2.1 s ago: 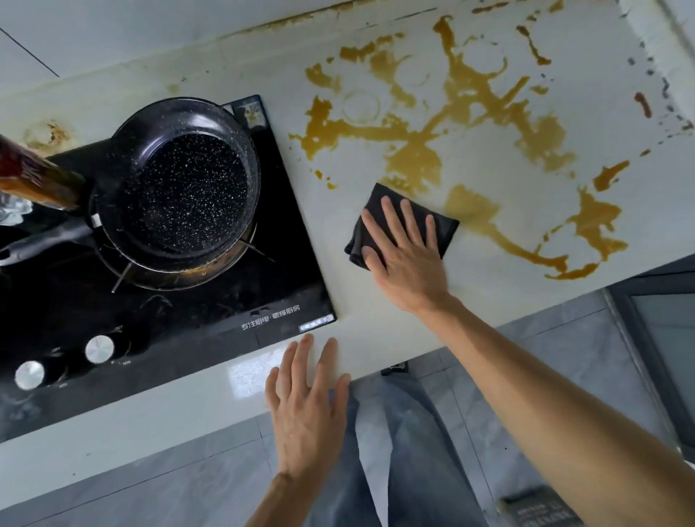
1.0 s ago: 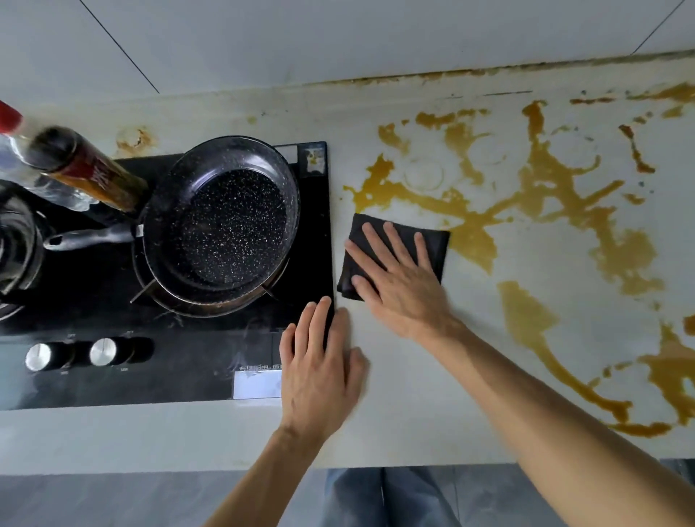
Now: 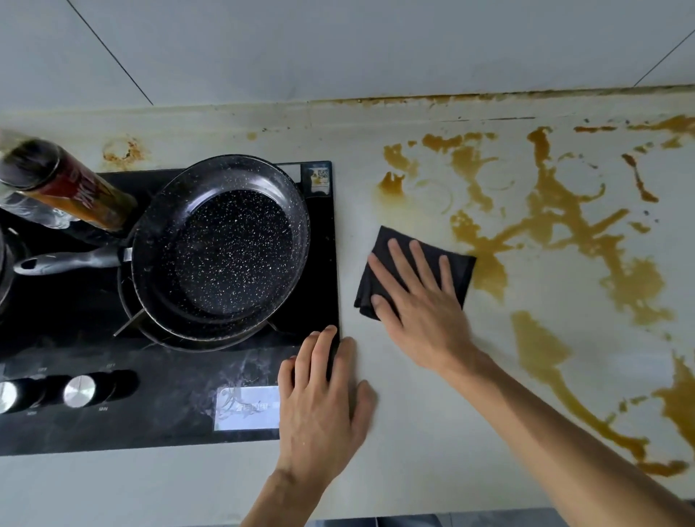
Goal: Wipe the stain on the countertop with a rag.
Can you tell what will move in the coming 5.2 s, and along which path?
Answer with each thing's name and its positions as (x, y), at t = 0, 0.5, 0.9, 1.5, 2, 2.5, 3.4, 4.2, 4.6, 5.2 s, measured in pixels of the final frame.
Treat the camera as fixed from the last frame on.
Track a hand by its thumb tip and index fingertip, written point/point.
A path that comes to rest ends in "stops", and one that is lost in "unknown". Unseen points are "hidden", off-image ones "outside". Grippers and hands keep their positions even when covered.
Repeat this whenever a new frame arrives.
black cleaning rag: (414, 280) (425, 219) (416, 237) (435, 235) (459, 189) (397, 156) (510, 165) (509, 203) (538, 152) (520, 152)
left hand: (358, 386)/(344, 348) (360, 388)/(347, 349) (360, 389)/(346, 346) (387, 322)/(379, 288) (392, 322)/(379, 283) (392, 321)/(379, 281) (391, 321)/(379, 282) (430, 273)/(417, 237) (445, 265)/(427, 228) (443, 265)/(426, 227)
right hand: (380, 297)/(378, 256) (391, 228)/(395, 194) (383, 250)/(382, 215) (401, 248)/(400, 211) (424, 194)/(427, 162) (366, 166)/(362, 136) (477, 157)/(494, 132) (473, 202)/(485, 169) (506, 149)/(512, 122) (492, 158)/(489, 128)

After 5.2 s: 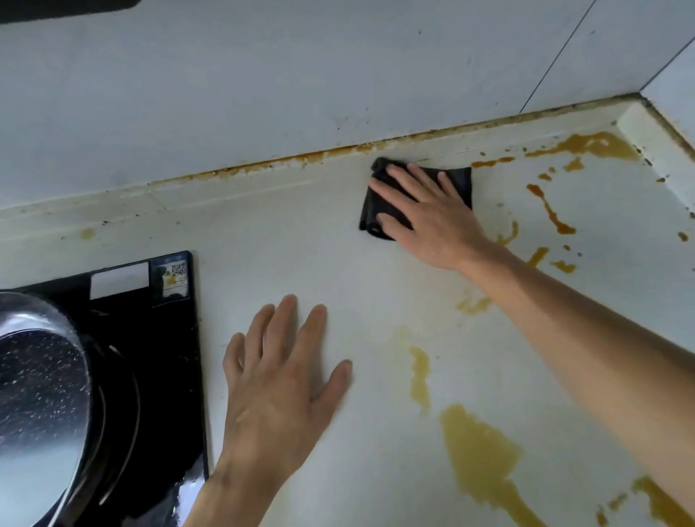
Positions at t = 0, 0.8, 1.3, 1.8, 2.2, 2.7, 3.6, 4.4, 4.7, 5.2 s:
black cleaning rag: (416, 202) (443, 307) (483, 419) (519, 525) outside outside outside outside (673, 517) outside
left hand: (342, 366)/(318, 314) (365, 461)/(344, 400) (366, 518)/(350, 442) (367, 520)/(349, 441) (369, 523)/(350, 443) outside/(388, 515) outside/(388, 510) outside/(399, 511) outside/(469, 475) outside/(480, 455)
right hand: (385, 214)/(378, 179) (399, 321)/(405, 272) (433, 437)/(432, 375) outside/(460, 468) outside/(454, 515) (486, 501)/(511, 484) outside outside/(533, 494) (616, 504)/(656, 443) (652, 459)/outside

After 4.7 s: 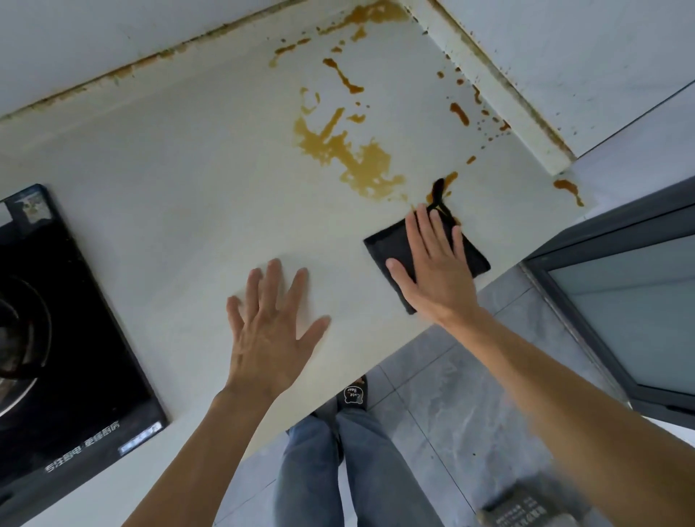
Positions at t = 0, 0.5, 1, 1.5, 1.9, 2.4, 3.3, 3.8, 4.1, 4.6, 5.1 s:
black cleaning rag: (427, 252) (447, 225) (423, 220) (392, 255) (382, 193) (353, 155) (334, 164) (338, 143) (329, 154) (335, 151) (346, 153)
left hand: (324, 314)/(298, 268) (328, 295)/(308, 257) (328, 297)/(308, 256) (324, 300)/(306, 259) (322, 299)/(304, 261) (318, 265)/(297, 235) (311, 231)/(285, 203) (311, 230)/(282, 202) (310, 229)/(281, 200) stops
right hand: (395, 257)/(417, 215) (415, 225)/(443, 190) (393, 222)/(420, 186) (359, 270)/(364, 232) (351, 206)/(359, 169) (329, 167)/(331, 136) (309, 181)/(306, 146) (311, 158)/(311, 121) (324, 182)/(303, 145) (296, 149)/(296, 135) (370, 138)/(372, 153)

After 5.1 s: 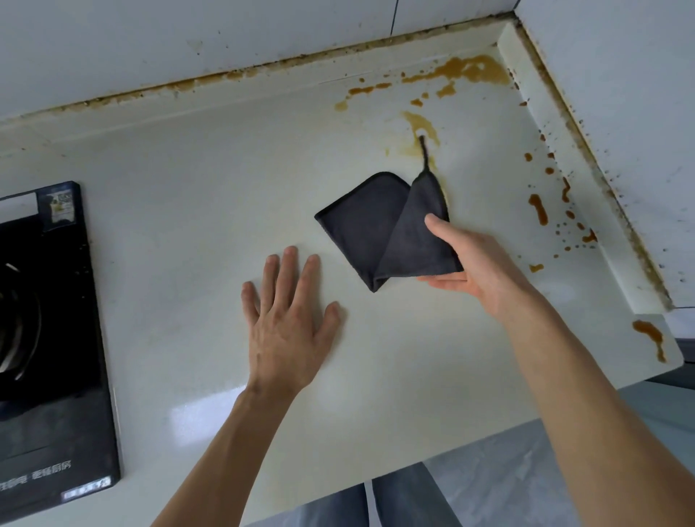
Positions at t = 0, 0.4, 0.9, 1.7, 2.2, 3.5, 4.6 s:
black cleaning rag: (393, 228) (399, 231) (436, 217) (353, 254) (370, 256) (330, 123) (410, 144)
left hand: (330, 301)/(308, 259) (330, 303)/(309, 261) (330, 304)/(309, 260) (325, 308)/(317, 301) (324, 309)/(303, 267) (329, 309)/(299, 265) (381, 231)/(358, 192)
right hand: (425, 223)/(424, 234) (453, 212)/(452, 235) (505, 132)/(499, 165) (277, 281)/(290, 269) (394, 229)/(409, 215) (306, 132)/(302, 99) (384, 152)/(382, 120)

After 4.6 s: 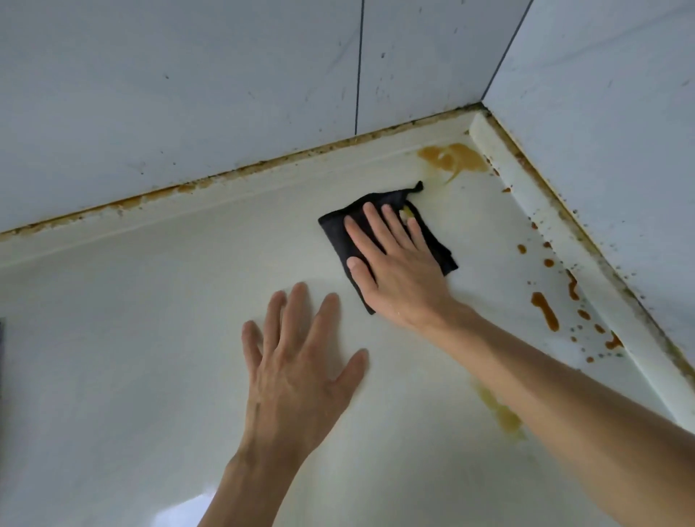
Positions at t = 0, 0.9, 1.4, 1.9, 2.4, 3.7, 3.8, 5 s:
black cleaning rag: (387, 246) (460, 202) (484, 232) (468, 181) (462, 273) (470, 249) (464, 248) (485, 210)
right hand: (357, 258)/(354, 220) (431, 205)/(433, 170) (450, 236)/(462, 196) (439, 185)/(448, 151) (445, 264)/(446, 224) (457, 268)/(443, 238) (436, 267)/(428, 227) (453, 214)/(469, 178)

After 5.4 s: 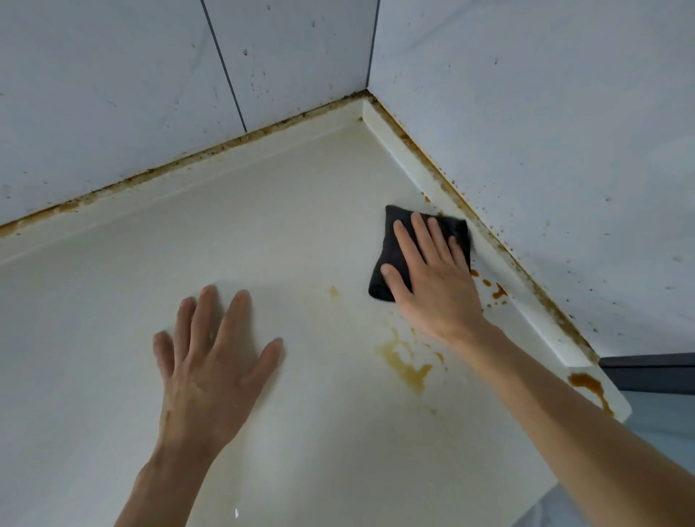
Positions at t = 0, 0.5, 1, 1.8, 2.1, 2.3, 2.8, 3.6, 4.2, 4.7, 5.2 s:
black cleaning rag: (421, 254) (341, 333) (310, 303) (410, 295) (391, 215) (411, 235) (444, 291) (443, 276) (491, 335) (478, 460) (423, 490)
left hand: (275, 347)/(243, 301) (292, 376)/(261, 327) (269, 392)/(237, 338) (316, 411)/(295, 345) (317, 408)/(295, 342) (317, 410)/(294, 344) (335, 414)/(302, 351) (334, 412)/(300, 348) (339, 413)/(305, 352) (363, 444)/(341, 376) (360, 443)/(344, 377)
right hand: (392, 264)/(406, 221) (314, 361)/(305, 306) (285, 333)/(276, 282) (380, 313)/(380, 263) (361, 223)/(370, 184) (382, 244)/(396, 204) (411, 301)/(425, 255) (410, 294)/(418, 242) (457, 350)/(468, 296) (441, 486)/(444, 415) (383, 519)/(393, 445)

